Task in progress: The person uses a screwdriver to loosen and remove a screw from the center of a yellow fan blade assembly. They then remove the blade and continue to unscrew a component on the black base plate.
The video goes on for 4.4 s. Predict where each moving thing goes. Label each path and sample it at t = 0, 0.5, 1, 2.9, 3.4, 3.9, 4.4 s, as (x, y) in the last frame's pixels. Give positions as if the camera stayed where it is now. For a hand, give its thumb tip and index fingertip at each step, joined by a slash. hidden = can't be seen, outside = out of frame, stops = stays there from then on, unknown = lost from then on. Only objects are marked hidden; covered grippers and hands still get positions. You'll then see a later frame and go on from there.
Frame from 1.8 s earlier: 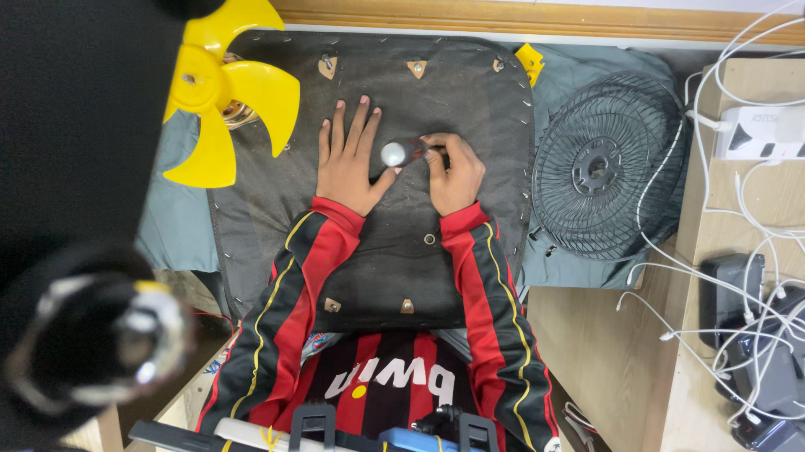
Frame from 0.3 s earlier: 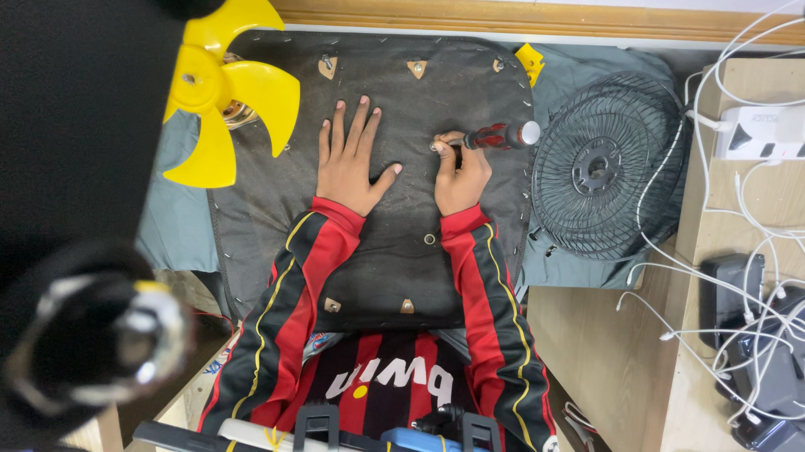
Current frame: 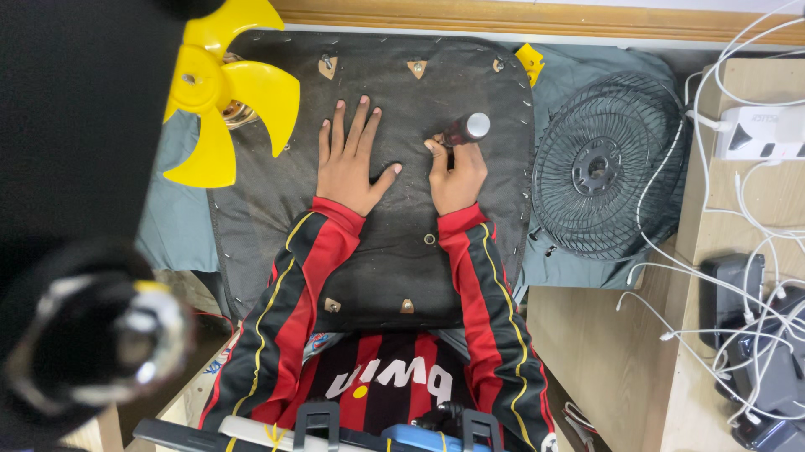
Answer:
red and black screwdriver: (460, 131) (442, 106) (518, 140) (479, 143) (485, 134) (481, 142) (484, 127)
right hand: (432, 139)/(439, 139) (443, 138)/(442, 133) (462, 137)/(459, 135) (446, 140)/(444, 141) (446, 142)/(448, 141) (445, 143)/(445, 144) (444, 138)/(452, 136)

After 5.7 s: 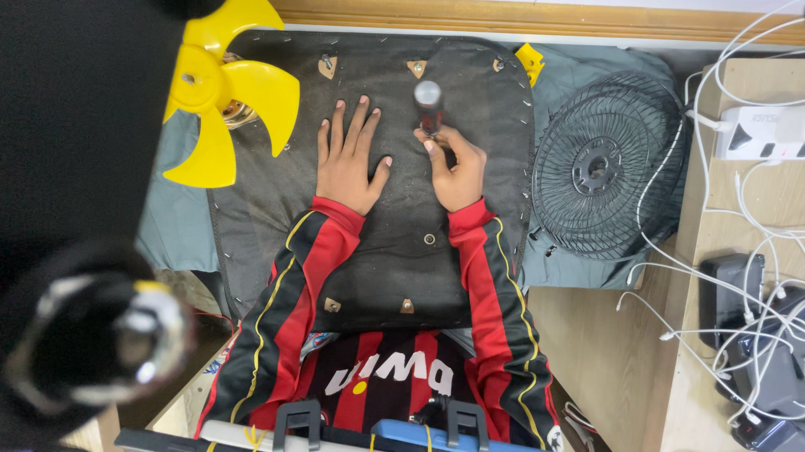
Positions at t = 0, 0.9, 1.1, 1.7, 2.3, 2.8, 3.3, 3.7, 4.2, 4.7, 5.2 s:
red and black screwdriver: (430, 116) (452, 120) (464, 106) (478, 122) (455, 110) (474, 115) (467, 129) (459, 108) (442, 142) (473, 125) (372, 56)
right hand: (429, 141)/(428, 130) (431, 140)/(439, 130) (439, 136)/(436, 128) (442, 137)/(447, 128) (434, 140)/(443, 129) (440, 141)/(443, 121) (436, 140)/(439, 129) (434, 139)/(440, 132) (423, 142)/(430, 133) (444, 139)/(443, 127) (406, 111)/(407, 102)

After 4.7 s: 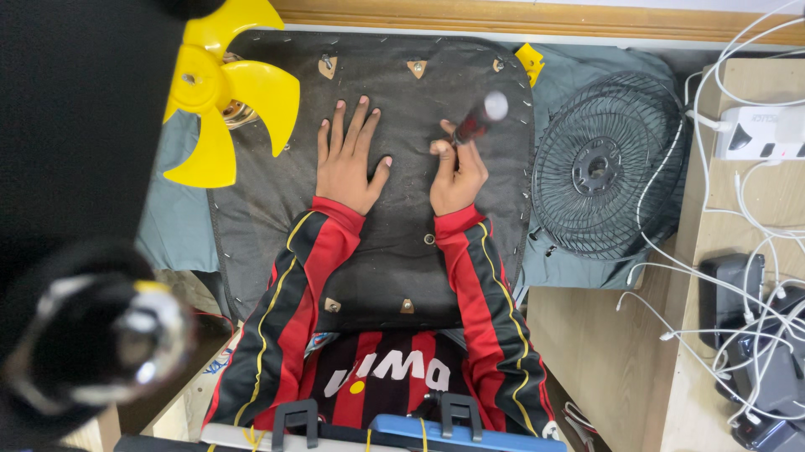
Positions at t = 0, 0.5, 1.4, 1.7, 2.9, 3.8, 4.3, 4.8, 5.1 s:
red and black screwdriver: (473, 124) (372, 56) (355, 96) (364, 89) (508, 123) (433, 117) (468, 115) (473, 116) (476, 113)
left hand: (387, 162)/(375, 112) (380, 149)/(332, 100) (380, 150)/(332, 101) (380, 150)/(332, 101) (380, 160)/(387, 126) (378, 158)/(386, 126) (379, 158)/(387, 126) (379, 158)/(387, 126) (369, 156)/(386, 126)
right hand: (443, 138)/(442, 126) (406, 110)/(407, 102) (398, 122)/(397, 109) (404, 121)/(405, 113) (454, 138)/(453, 137) (423, 139)/(440, 137) (435, 136)/(448, 132) stops

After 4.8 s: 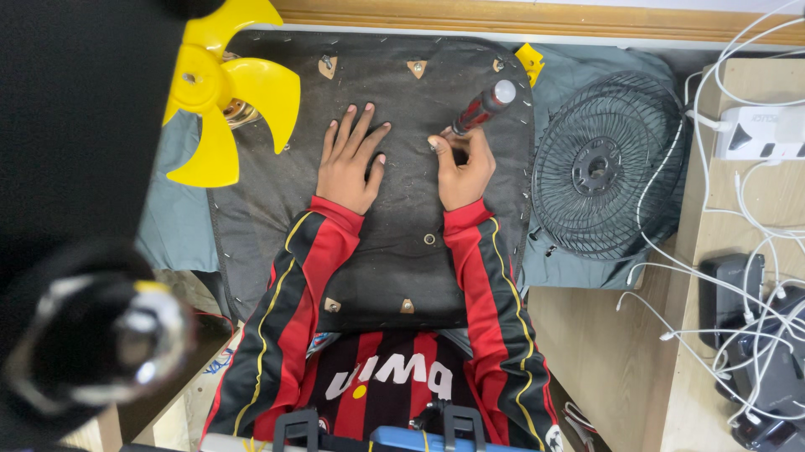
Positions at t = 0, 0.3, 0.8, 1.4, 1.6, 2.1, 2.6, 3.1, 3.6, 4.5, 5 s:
red and black screwdriver: (474, 116) (477, 113) (468, 114) (476, 124) (476, 123) (485, 113) (459, 113) (473, 111) (419, 107) (498, 123) (484, 130)

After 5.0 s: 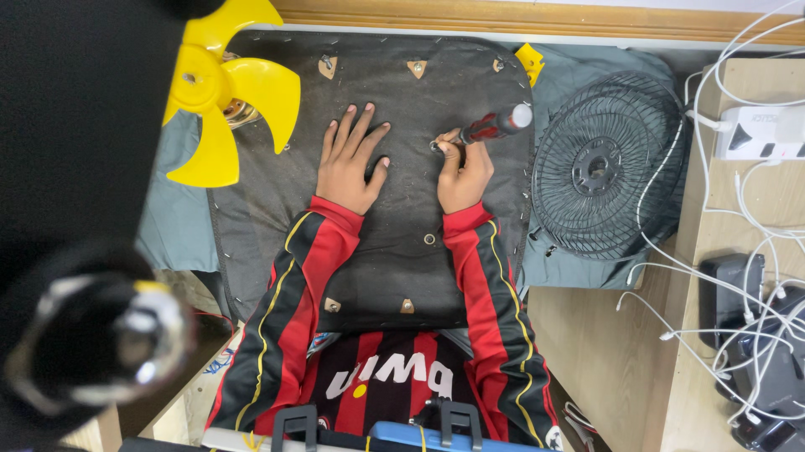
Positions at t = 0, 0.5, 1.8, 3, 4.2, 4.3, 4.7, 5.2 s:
red and black screwdriver: (484, 129) (476, 125) (474, 124) (480, 122) (424, 137) (454, 121) (458, 116) (459, 138)
left hand: (384, 161)/(386, 126) (384, 161)/(386, 127) (381, 163)/(384, 131) (378, 164)/(369, 166) (366, 150)/(369, 142) (367, 150)/(369, 141) (370, 151)/(370, 144) (363, 149)/(370, 142)
right hand: (448, 139)/(449, 138) (439, 140)/(443, 133) (432, 141)/(449, 128) (432, 139)/(447, 133) (432, 144)/(433, 138) (434, 140)/(435, 136) (432, 138)/(438, 134) (428, 141)/(438, 130)

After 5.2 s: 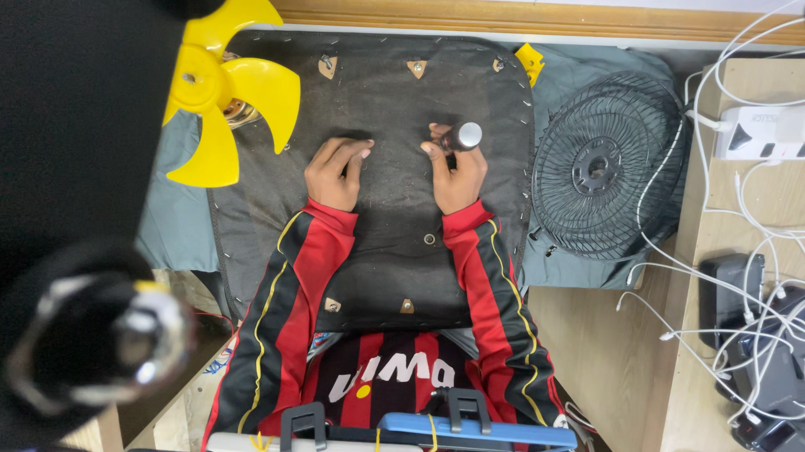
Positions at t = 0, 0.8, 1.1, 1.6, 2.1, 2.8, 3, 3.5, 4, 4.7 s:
red and black screwdriver: (458, 138) (473, 120) (459, 98) (467, 109) (461, 114) (472, 117) (468, 107) (456, 102) (462, 111) (500, 120)
left hand: (361, 149)/(368, 142) (363, 151)/(369, 146) (361, 149)/(368, 141) (359, 149)/(366, 144) (360, 148)/(365, 138) (376, 158)/(371, 123) stops

